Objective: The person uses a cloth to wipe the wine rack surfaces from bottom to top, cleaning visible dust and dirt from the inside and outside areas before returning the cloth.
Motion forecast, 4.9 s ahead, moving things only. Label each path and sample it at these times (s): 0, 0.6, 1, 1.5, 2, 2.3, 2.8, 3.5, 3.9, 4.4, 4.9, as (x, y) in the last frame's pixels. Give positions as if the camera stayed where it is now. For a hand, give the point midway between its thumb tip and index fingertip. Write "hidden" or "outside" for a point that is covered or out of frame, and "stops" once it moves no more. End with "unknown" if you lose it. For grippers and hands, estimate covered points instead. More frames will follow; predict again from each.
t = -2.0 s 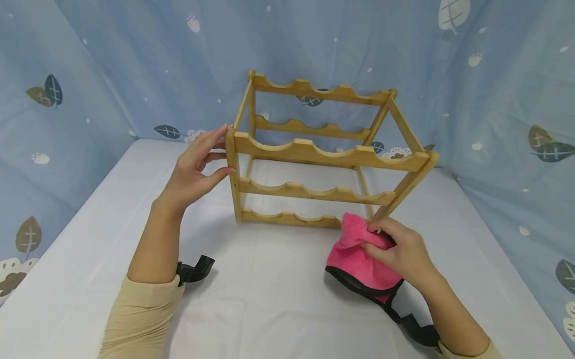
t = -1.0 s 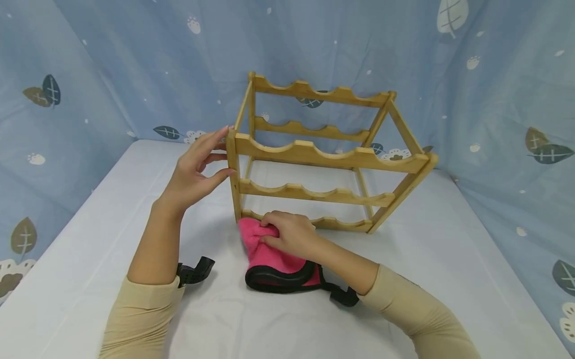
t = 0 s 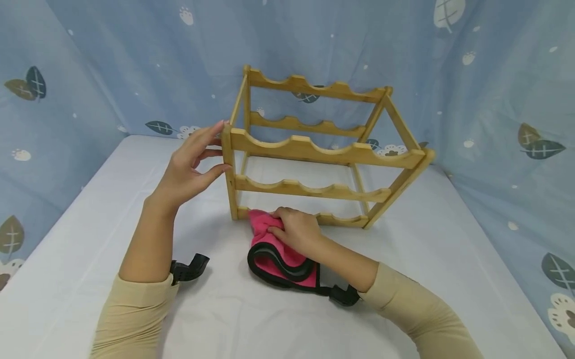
pink cloth with black trim: (279, 255) (297, 255) (314, 257) (338, 259) (361, 261) (375, 261) (394, 264) (423, 249) stops
left hand: (222, 149) (222, 149) (222, 149) (222, 148) (222, 148) (223, 148) (224, 147) (223, 146) (238, 138) (359, 146) (431, 153)
right hand: (267, 226) (288, 228) (304, 228) (330, 230) (358, 233) (374, 234) (392, 240) (436, 228) (435, 230) stops

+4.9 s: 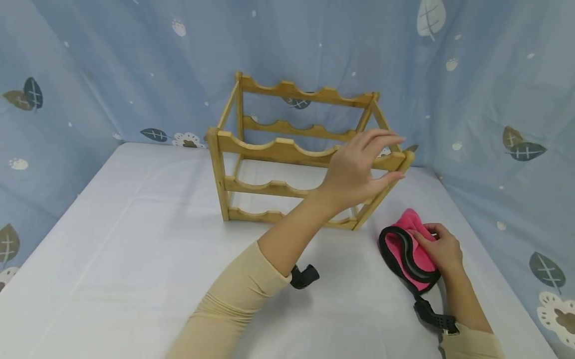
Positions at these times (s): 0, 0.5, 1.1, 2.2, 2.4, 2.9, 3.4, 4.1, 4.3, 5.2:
wooden wine rack: (302, 152) (304, 151) (310, 161) (339, 170) (342, 172) (336, 174) (344, 173) (331, 163) stops
pink cloth with black trim: (408, 250) (409, 251) (409, 250) (411, 253) (412, 254) (411, 253) (415, 256) (408, 252) (407, 253) (455, 237)
left hand: (405, 155) (412, 161) (421, 190) (395, 239) (382, 237) (326, 224) (308, 222) (274, 182) (273, 181) (276, 189)
right hand: (419, 232) (419, 233) (419, 233) (421, 232) (421, 231) (420, 231) (422, 230) (417, 231) (416, 232) (479, 214)

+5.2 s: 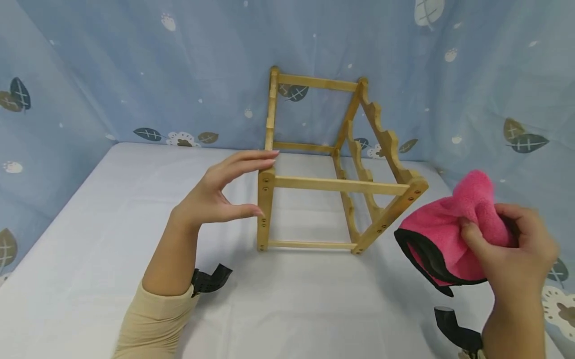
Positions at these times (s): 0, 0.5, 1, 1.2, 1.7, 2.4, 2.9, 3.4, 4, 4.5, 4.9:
pink cloth with black trim: (454, 234) (330, 237) (282, 228) (280, 238) (280, 255) (284, 275) (285, 278) (306, 282) (400, 246) (421, 229) (413, 242)
right hand: (479, 210) (346, 220) (283, 207) (278, 217) (274, 235) (270, 253) (271, 260) (287, 265) (415, 234) (435, 216) (422, 227)

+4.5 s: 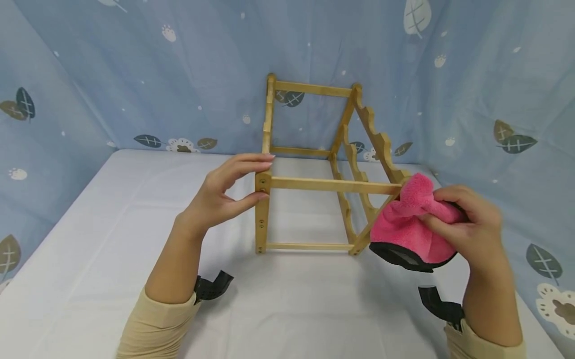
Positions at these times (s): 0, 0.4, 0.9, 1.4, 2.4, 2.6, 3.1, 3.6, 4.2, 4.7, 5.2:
pink cloth with black trim: (413, 225) (407, 239) (397, 256) (392, 276) (347, 300) (323, 297) (304, 284) (311, 284) (334, 287) (361, 295) (380, 295)
right hand: (426, 213) (415, 224) (397, 241) (378, 254) (326, 281) (305, 279) (282, 263) (293, 259) (321, 258) (350, 264) (366, 266)

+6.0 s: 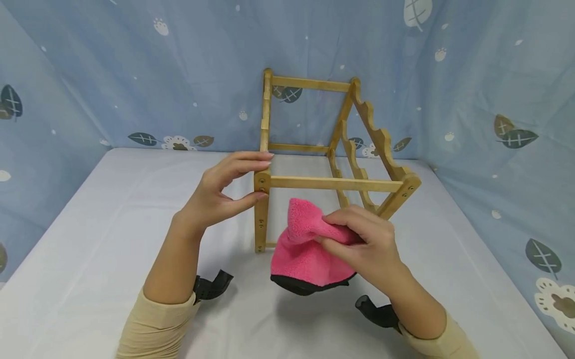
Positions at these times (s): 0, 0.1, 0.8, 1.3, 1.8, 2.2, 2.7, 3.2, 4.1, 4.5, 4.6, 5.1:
wooden wine rack: (318, 161) (318, 161) (318, 161) (318, 161) (318, 161) (318, 161) (318, 161) (318, 161) (318, 161) (314, 164) (313, 166) (298, 176)
pink cloth with black trim: (312, 249) (303, 243) (296, 224) (330, 225) (383, 228) (411, 232) (426, 228) (415, 245) (406, 244) stops
left hand: (264, 182) (264, 182) (261, 179) (262, 180) (261, 180) (263, 181) (288, 171) (362, 177) (416, 181) (411, 188) (409, 194) (350, 225)
right hand: (318, 235) (309, 229) (303, 207) (341, 204) (401, 208) (439, 208) (442, 203) (409, 218) (393, 216) stops

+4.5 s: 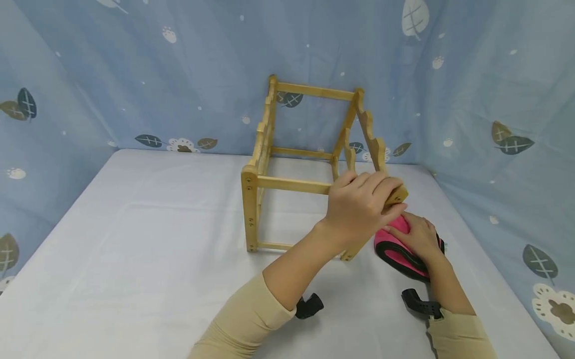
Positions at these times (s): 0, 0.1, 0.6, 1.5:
wooden wine rack: (313, 167) (312, 168) (296, 176) hidden
left hand: (404, 190) (402, 195) (344, 224) unknown

